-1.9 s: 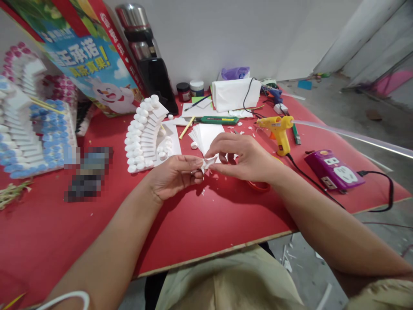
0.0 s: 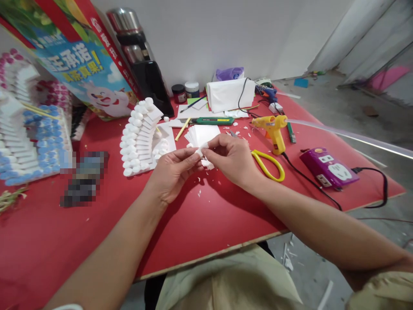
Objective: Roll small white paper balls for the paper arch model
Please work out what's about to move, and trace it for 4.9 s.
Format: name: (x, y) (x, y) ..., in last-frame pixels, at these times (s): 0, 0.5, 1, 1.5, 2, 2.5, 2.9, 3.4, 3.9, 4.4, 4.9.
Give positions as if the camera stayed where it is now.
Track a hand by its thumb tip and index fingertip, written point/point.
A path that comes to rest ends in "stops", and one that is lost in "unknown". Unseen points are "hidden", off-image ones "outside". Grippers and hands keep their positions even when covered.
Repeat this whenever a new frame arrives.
small white paper ball: (200, 152) (199, 151) (192, 148) (191, 156) (200, 157) (197, 154) (198, 158) (193, 147) (193, 150) (199, 150) (196, 149)
left hand: (206, 156)/(203, 154) (205, 155)/(202, 152) (201, 152)/(198, 155) (194, 157)/(198, 159) (205, 163)/(201, 160) (200, 159)/(199, 157) (205, 161)/(203, 157) (196, 150)/(196, 152) (198, 151)/(199, 153) (202, 153)/(203, 152) (202, 152)/(198, 149)
right hand: (203, 152)/(206, 154) (204, 153)/(206, 160) (205, 162)/(193, 156) (211, 146)/(203, 146) (204, 161)/(204, 158) (205, 158)/(206, 161) (207, 160)/(204, 164) (207, 145)/(214, 154) (198, 152)/(202, 161) (201, 154)/(208, 160) (211, 153)/(221, 162)

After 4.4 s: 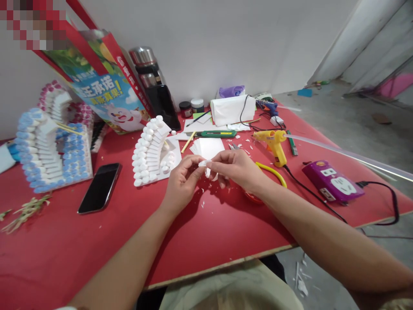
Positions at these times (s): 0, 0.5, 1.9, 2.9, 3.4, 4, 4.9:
small white paper ball: (203, 164) (200, 162) (180, 155) (183, 156) stops
yellow hot glue gun: (272, 142) (272, 142) (227, 148) (216, 159) stops
left hand: (206, 166)/(207, 165) (206, 166)/(202, 162) (183, 157)/(183, 155) (188, 158)/(188, 156) (189, 159)/(188, 157) (187, 158)/(186, 155) (190, 160)/(188, 157)
right hand: (205, 168)/(212, 173) (214, 165)/(224, 174) (217, 149)/(219, 162) (210, 167)/(221, 178) (210, 168)/(219, 176) (210, 166)/(216, 174) (211, 164)/(222, 175)

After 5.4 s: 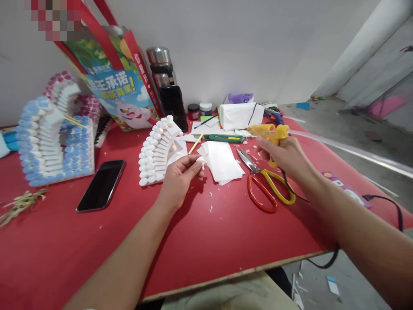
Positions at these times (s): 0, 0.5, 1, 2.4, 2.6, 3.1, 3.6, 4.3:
small white paper ball: (201, 159) (203, 161) (204, 163) (209, 165) (210, 167) (211, 170) (208, 165) (215, 168)
yellow hot glue gun: (271, 135) (278, 148) stops
left hand: (205, 162)/(204, 160) (207, 163)/(208, 161) (208, 164)/(209, 162) (215, 166)/(213, 165) (216, 168)/(213, 169) (219, 172)/(212, 174) (213, 168)/(209, 166) (216, 168)/(217, 172)
right hand: (257, 140)/(260, 153) (267, 150)/(280, 162) (290, 180)/(292, 178) (225, 171)/(211, 163) (228, 172)/(209, 168) (227, 178)/(209, 173) (229, 177)/(213, 175) (217, 175)/(211, 166)

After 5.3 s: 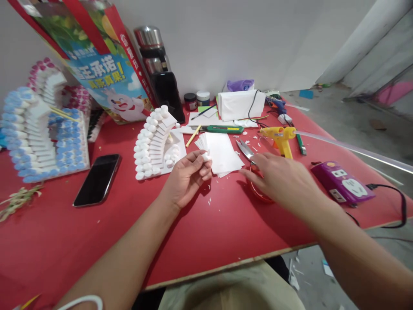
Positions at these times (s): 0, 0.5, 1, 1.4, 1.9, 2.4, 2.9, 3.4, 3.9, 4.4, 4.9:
small white paper ball: (206, 157) (206, 157) (207, 155) (203, 155) (205, 156) (208, 156) (210, 156) (216, 158) (214, 155) stops
scissors with red and yellow handles: (249, 156) (257, 168) (264, 168) (232, 171) (231, 172) (232, 174) (233, 174) (242, 167) (246, 162) (237, 170) (237, 173)
left hand: (208, 158)/(207, 155) (207, 159)/(206, 154) (208, 159)/(207, 154) (211, 160)/(208, 158) (213, 160)/(210, 158) (214, 161)/(212, 161) (215, 160)/(213, 160) (216, 162)/(213, 155) (212, 158)/(211, 150) (215, 160)/(210, 154) (215, 160)/(212, 155)
right hand: (244, 172)/(255, 169) (266, 182)/(264, 172) (245, 189)/(255, 161) (222, 195)/(230, 166) (220, 197)/(228, 167) (220, 193)/(229, 171) (224, 188)/(229, 171) (231, 177)/(237, 166) (232, 176)/(242, 160) (224, 195)/(234, 166) (225, 191)/(233, 169)

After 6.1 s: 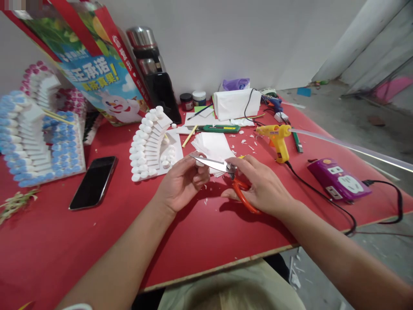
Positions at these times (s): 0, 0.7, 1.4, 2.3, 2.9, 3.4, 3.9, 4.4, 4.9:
scissors with red and yellow handles: (232, 172) (232, 174) (242, 164) (232, 172) (231, 172) (247, 160) (235, 170) stops
left hand: (203, 158)/(199, 167) (203, 162)/(195, 167) (199, 157)/(202, 156) (209, 167)/(202, 165) (208, 164)/(203, 162) (210, 166)/(205, 156) stops
right hand: (222, 194)/(227, 165) (223, 196)/(226, 166) (228, 180)/(235, 155) (222, 191)/(226, 162) (224, 189)/(228, 166) (232, 175)/(239, 153) (224, 193)/(229, 161) stops

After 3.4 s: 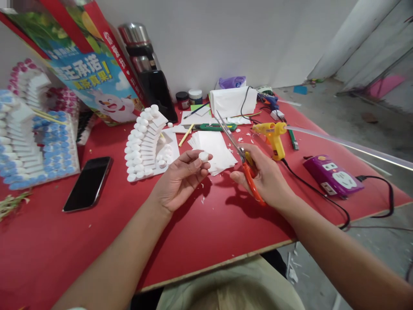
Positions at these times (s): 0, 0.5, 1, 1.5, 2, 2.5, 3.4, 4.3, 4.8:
scissors with red and yellow handles: (243, 158) (231, 168) (231, 170) (231, 170) (232, 167) (245, 155) (229, 167) (229, 168) (238, 160)
right hand: (228, 174)/(235, 151) (221, 191)/(225, 159) (220, 191)/(224, 161) (220, 191)/(225, 162) (224, 180)/(229, 162) (241, 163)/(245, 151) (220, 189)/(227, 162) (222, 183)/(228, 163) (228, 171)/(236, 158)

